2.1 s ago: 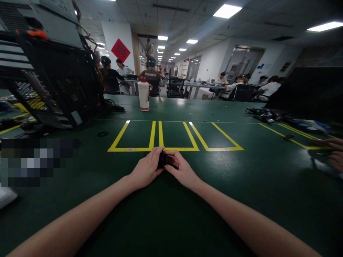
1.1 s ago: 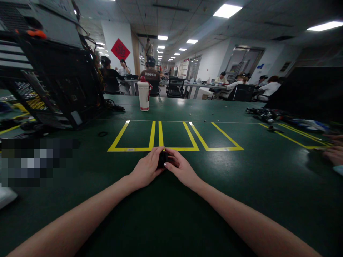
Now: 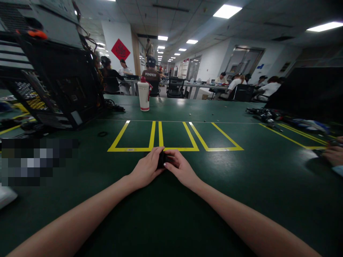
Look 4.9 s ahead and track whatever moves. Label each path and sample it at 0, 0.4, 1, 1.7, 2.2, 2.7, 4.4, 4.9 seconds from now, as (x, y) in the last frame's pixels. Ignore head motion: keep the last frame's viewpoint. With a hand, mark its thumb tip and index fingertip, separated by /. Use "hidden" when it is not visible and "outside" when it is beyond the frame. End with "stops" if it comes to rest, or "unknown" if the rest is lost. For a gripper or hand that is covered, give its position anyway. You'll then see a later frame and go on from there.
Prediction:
black cylindrical insert: (169, 160) (169, 161) (169, 161) (170, 159) (170, 160) (170, 162) outside hidden
right hand: (167, 164)/(164, 153) (166, 167)/(165, 156) (166, 167)/(164, 156) (167, 164)/(165, 153) (167, 166)/(166, 152) (169, 166)/(166, 155) outside (176, 168)/(174, 167)

